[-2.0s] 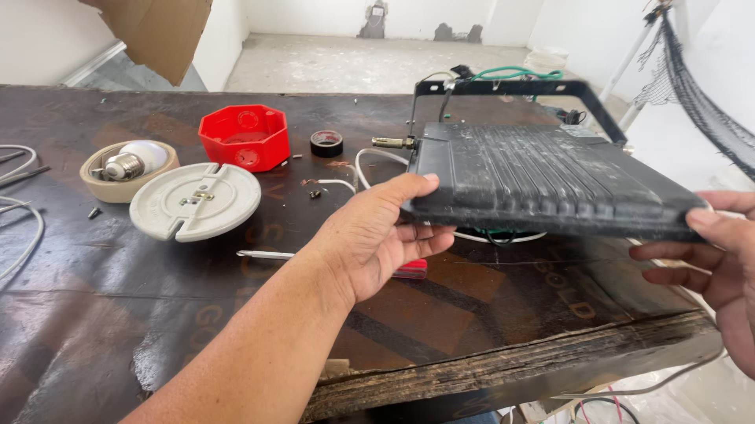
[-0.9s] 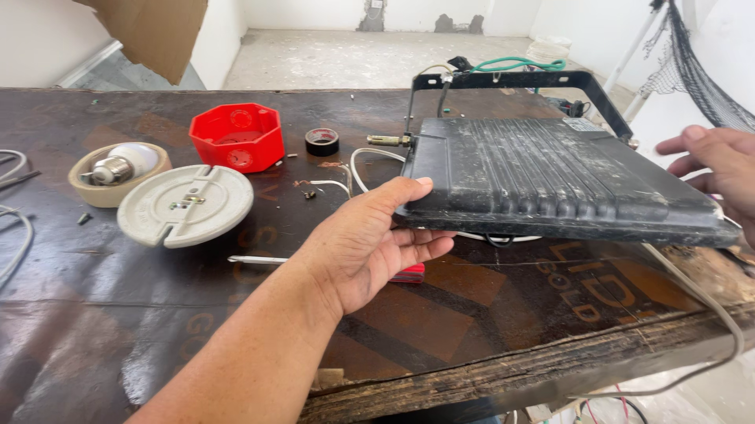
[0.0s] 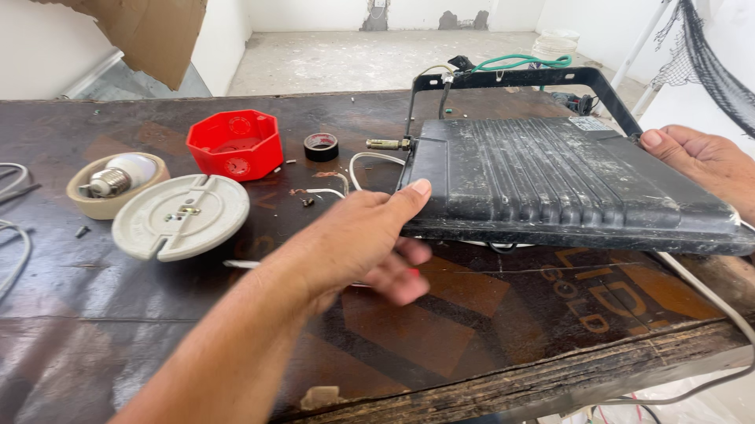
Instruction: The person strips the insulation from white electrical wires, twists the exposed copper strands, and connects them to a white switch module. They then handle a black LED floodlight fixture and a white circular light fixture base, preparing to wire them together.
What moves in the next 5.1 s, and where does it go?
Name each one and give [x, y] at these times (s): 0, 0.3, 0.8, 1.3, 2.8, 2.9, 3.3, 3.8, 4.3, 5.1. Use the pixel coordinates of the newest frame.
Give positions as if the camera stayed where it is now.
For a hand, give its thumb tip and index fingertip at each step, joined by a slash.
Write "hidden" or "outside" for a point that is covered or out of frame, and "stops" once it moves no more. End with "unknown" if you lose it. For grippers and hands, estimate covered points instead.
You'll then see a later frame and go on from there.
black LED floodlight: [560, 183] [562, 179] [556, 180] [584, 64] [528, 51] [532, 40] [515, 57] [523, 49] [508, 53] [517, 71]
left hand: [428, 186]/[417, 219] [394, 84]/[393, 95] [384, 155]/[386, 143] [391, 106]/[391, 102] [437, 31]/[424, 63] [438, 35]/[420, 67] [435, 84]/[430, 58] [444, 67]/[411, 72] [417, 114]/[413, 98] [434, 110]/[410, 117]
right hand: [649, 146]/[632, 167] [704, 151]/[673, 187] [682, 237]/[704, 166] [721, 40]/[712, 38] [608, 65]/[601, 83] [606, 74]/[601, 84] [589, 101]/[584, 91] [586, 114]/[594, 88] [592, 110]/[605, 77] [605, 123]/[614, 90]

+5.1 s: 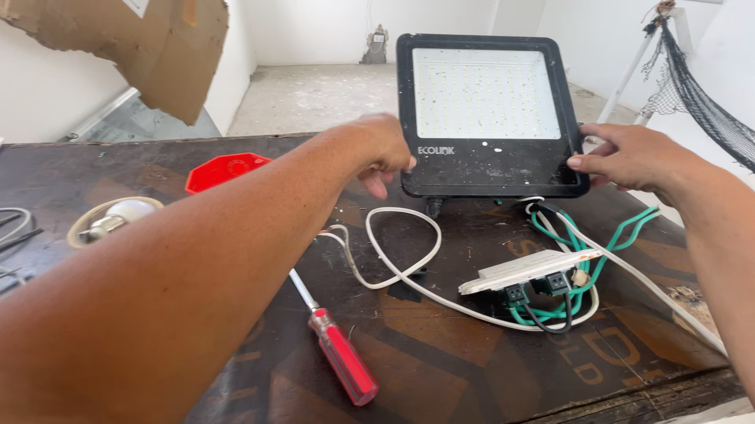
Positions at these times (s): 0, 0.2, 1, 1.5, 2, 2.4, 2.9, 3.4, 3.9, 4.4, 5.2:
black LED floodlight: [490, 115] [460, 117] stops
white round light fixture base: hidden [82, 301] [82, 301] [82, 301] [82, 301] [82, 301] [82, 301] [82, 301] [82, 301] [88, 304] [98, 275]
white wire with stripped ends: [392, 257] [392, 257] [392, 257] [392, 257] [392, 257] [392, 257] [349, 276] [330, 276] stops
left hand: [412, 155]/[390, 161] [354, 112]/[344, 114] [126, 100]/[128, 130] [208, 145]/[219, 118] [257, 119]/[263, 134] [389, 263]/[380, 231] [324, 278]/[318, 256] [239, 187]/[222, 185] [157, 208]/[149, 199] [191, 250]/[179, 212] [171, 214]/[198, 198]
right hand: [574, 161]/[581, 129] [593, 147]/[609, 140] [458, 265]/[461, 254] [292, 153]/[320, 86] [487, 218]/[484, 194] [626, 243]/[623, 241] [495, 134]/[491, 140] [314, 210]/[310, 198] [287, 215]/[298, 212] [294, 188]/[303, 186] [307, 350]/[346, 336]

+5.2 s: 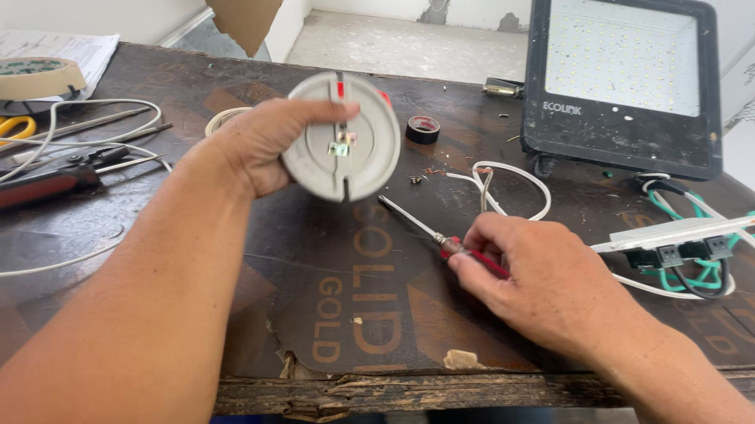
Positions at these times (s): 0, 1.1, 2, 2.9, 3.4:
red-handled screwdriver: [454, 247] [438, 163] [419, 238] stops
white round light fixture base: [341, 137] [340, 108] [334, 123] [296, 175] [296, 175]
white wire with stripped ends: [501, 194] [501, 194] [501, 194] [446, 190] [459, 192]
left hand: [354, 112]/[356, 108] [288, 42]/[348, 53] [290, 54]/[339, 70] [444, 164]/[440, 142] [438, 148]/[422, 152]
right hand: [452, 257]/[478, 257] [463, 170]/[459, 179] [493, 202]/[506, 194] [436, 161]/[441, 173] [446, 153]/[445, 159]

